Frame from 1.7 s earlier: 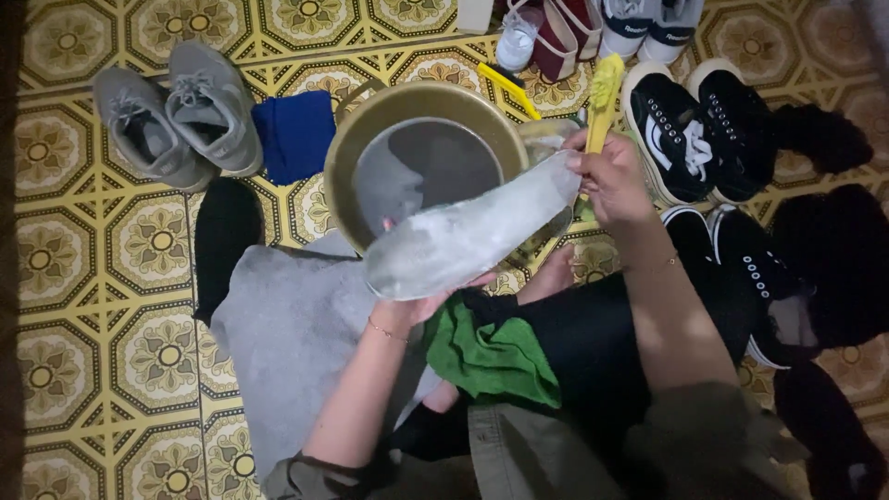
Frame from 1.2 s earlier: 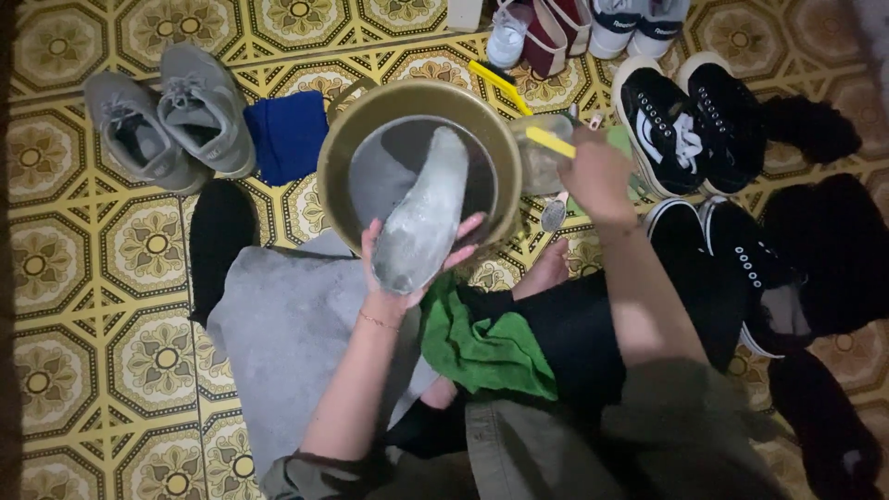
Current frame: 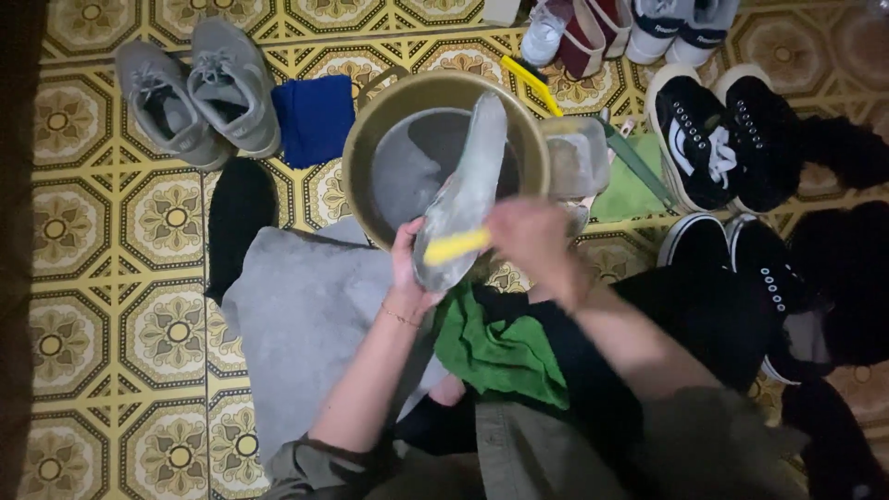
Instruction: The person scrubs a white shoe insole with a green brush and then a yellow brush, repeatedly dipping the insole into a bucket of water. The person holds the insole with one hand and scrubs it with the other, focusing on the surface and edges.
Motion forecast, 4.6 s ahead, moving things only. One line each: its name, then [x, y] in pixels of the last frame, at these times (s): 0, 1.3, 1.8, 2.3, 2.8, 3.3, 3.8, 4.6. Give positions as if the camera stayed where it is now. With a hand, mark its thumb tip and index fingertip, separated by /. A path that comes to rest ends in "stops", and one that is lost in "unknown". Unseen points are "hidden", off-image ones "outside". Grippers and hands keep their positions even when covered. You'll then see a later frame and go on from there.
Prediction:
white shoe insole: [465, 194] [443, 166] [408, 164] [431, 158] [396, 179] [392, 164] [364, 169] [349, 173]
yellow scrubbing brush: [479, 240] [473, 225] [462, 250] [465, 230] [461, 263] [469, 246] [451, 263] [429, 275]
left hand: [420, 208]/[454, 204] [382, 191]/[419, 166] [359, 204]/[405, 182] [367, 208]/[417, 182] [347, 201]/[396, 169] [347, 206]/[402, 168] [308, 204]/[365, 159] [321, 210]/[371, 174]
right hand: [489, 212]/[496, 226] [479, 209]/[485, 214] [467, 230]/[480, 252] [471, 214]/[486, 242] [466, 242]/[476, 265] [471, 224]/[485, 244] [459, 237]/[475, 260] [442, 248]/[464, 276]

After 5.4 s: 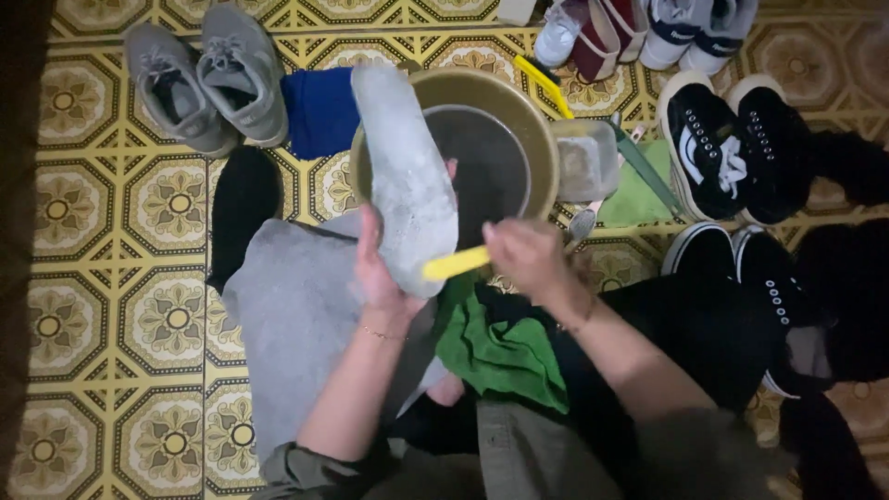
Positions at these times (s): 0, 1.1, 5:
white shoe insole: [407, 178] [463, 181] [484, 173]
yellow scrubbing brush: [478, 257] [486, 236] [541, 159]
left hand: [352, 189]/[416, 162] [415, 210]/[456, 203] unknown
right hand: [490, 234]/[497, 242] [495, 212]/[506, 229] [508, 186]/[519, 178]

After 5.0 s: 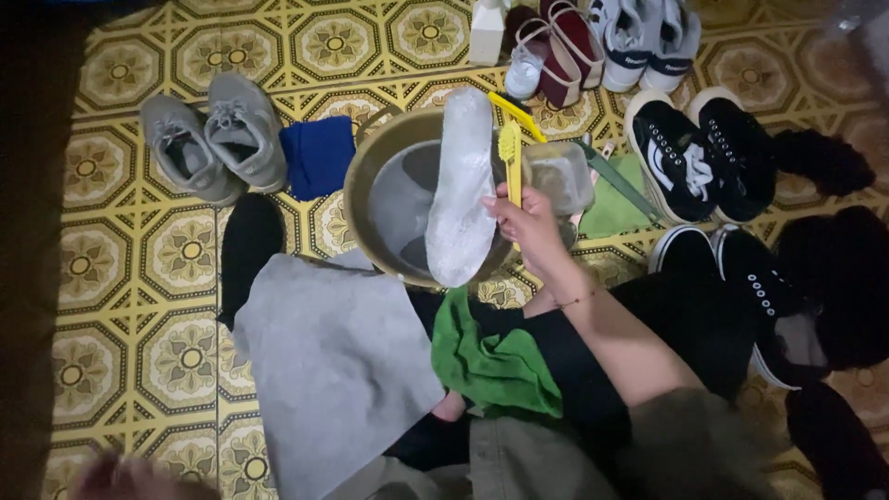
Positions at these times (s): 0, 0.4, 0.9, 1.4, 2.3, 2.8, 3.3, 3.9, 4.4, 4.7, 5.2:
white shoe insole: [464, 190] [444, 220] [445, 264] [447, 268] [446, 266] [439, 265] [432, 264] [447, 266] [428, 258] [451, 271] [435, 263]
yellow scrubbing brush: [514, 174] [487, 198] [474, 229] [502, 188] [485, 214] [509, 188] [484, 228] [511, 184] [496, 209] [506, 187] [501, 201]
right hand: [486, 201]/[496, 193] [466, 229]/[472, 217] [485, 208]/[493, 218] [506, 182]/[519, 202] [495, 190]/[508, 214] [517, 171]/[530, 195] [497, 202]/[512, 220] [518, 172]/[531, 196] [506, 187]/[520, 212] [517, 169]/[530, 198] [511, 181]/[524, 202]

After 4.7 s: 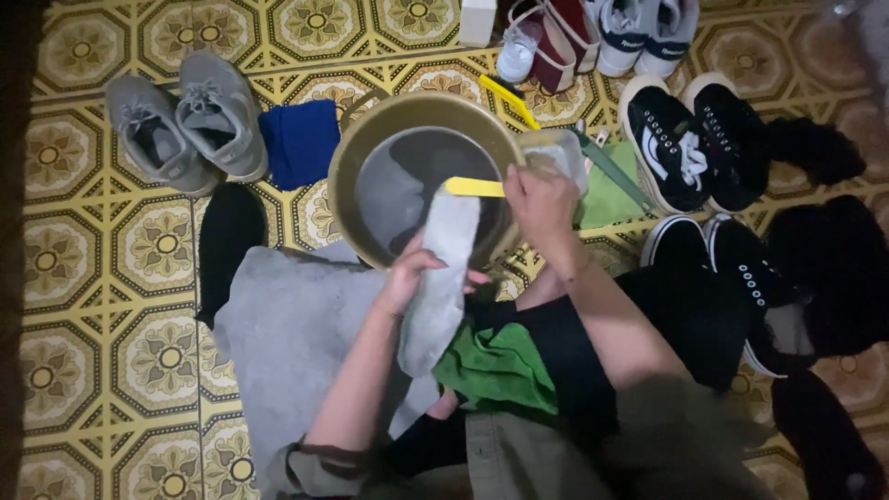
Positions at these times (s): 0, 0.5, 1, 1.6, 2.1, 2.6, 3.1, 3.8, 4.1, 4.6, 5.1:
white shoe insole: [440, 281] [423, 271] [423, 273] [442, 284] [426, 276] stops
yellow scrubbing brush: [495, 189] [489, 203] [470, 227] [491, 189] [489, 199] [474, 227] [464, 232] [468, 234] [474, 228] [480, 212] [493, 199]
left hand: [443, 267]/[456, 219] [429, 265]/[438, 209] [426, 264]/[432, 210] [442, 268]/[451, 219] [424, 264]/[433, 212] [428, 267]/[436, 216] [438, 267]/[438, 207] [433, 263]/[441, 206] [420, 262]/[423, 219] [424, 258]/[422, 212] [434, 261]/[438, 214]
right hand: [505, 170]/[520, 199] [500, 183]/[514, 204] [486, 201]/[498, 217] [500, 173]/[515, 199] [497, 181]/[512, 204] [484, 200]/[499, 216] [472, 204]/[489, 226] [478, 206]/[496, 227] [483, 200]/[499, 219] [487, 191]/[501, 210] [497, 181]/[513, 200]

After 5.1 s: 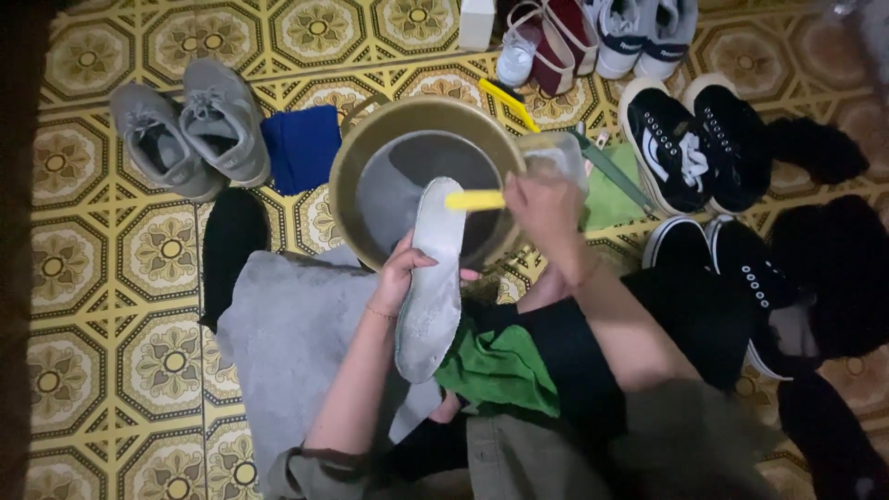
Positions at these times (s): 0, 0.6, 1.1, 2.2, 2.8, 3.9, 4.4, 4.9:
yellow scrubbing brush: [495, 200] [491, 199] [485, 208] [466, 230] [487, 194] [483, 215] [472, 238] [485, 203]
left hand: [436, 262]/[440, 215] [433, 261]/[436, 214] [430, 261]/[435, 210] [426, 266]/[430, 237] [448, 272]/[449, 211] [389, 223]/[456, 226] [381, 222]/[452, 227] [398, 236]/[443, 228]
right hand: [498, 182]/[515, 201] [497, 185]/[514, 206] [496, 189]/[512, 210] [479, 202]/[491, 215] [495, 177]/[511, 205] [490, 192]/[507, 212] [481, 209]/[500, 224] [489, 187]/[511, 210]

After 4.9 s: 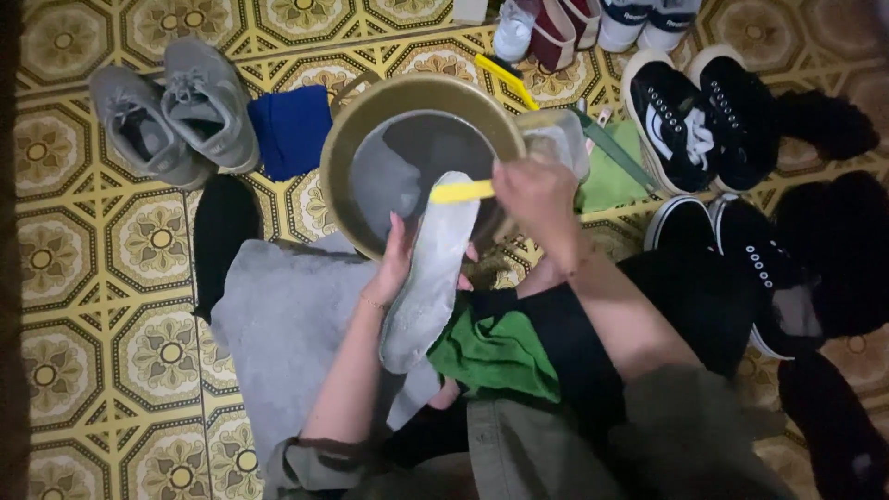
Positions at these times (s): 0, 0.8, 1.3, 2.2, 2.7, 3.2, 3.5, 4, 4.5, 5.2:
white shoe insole: [432, 274] [437, 282] [432, 280] [450, 254] [423, 232] [447, 212] [447, 213] [457, 215] [438, 199] [441, 199]
yellow scrubbing brush: [482, 189] [496, 187] [482, 207] [505, 152] [451, 266] [473, 210] [473, 225] [498, 191] [473, 238] [499, 198]
left hand: [395, 225]/[440, 215] [406, 215]/[474, 244] [401, 211]/[462, 237] [425, 223]/[475, 226] [404, 213]/[438, 198] [418, 223]/[447, 209] [425, 232]/[438, 197] [424, 229]/[433, 204] [413, 217]/[410, 210] [418, 215]/[419, 201]
right hand: [486, 173]/[509, 196] [499, 173]/[523, 196] [490, 185]/[510, 208] [486, 175]/[487, 171] [455, 226]/[472, 239] [482, 184]/[495, 202] [484, 194]/[495, 212] [510, 170]/[522, 194] [483, 201]/[499, 219] [510, 174]/[523, 193]

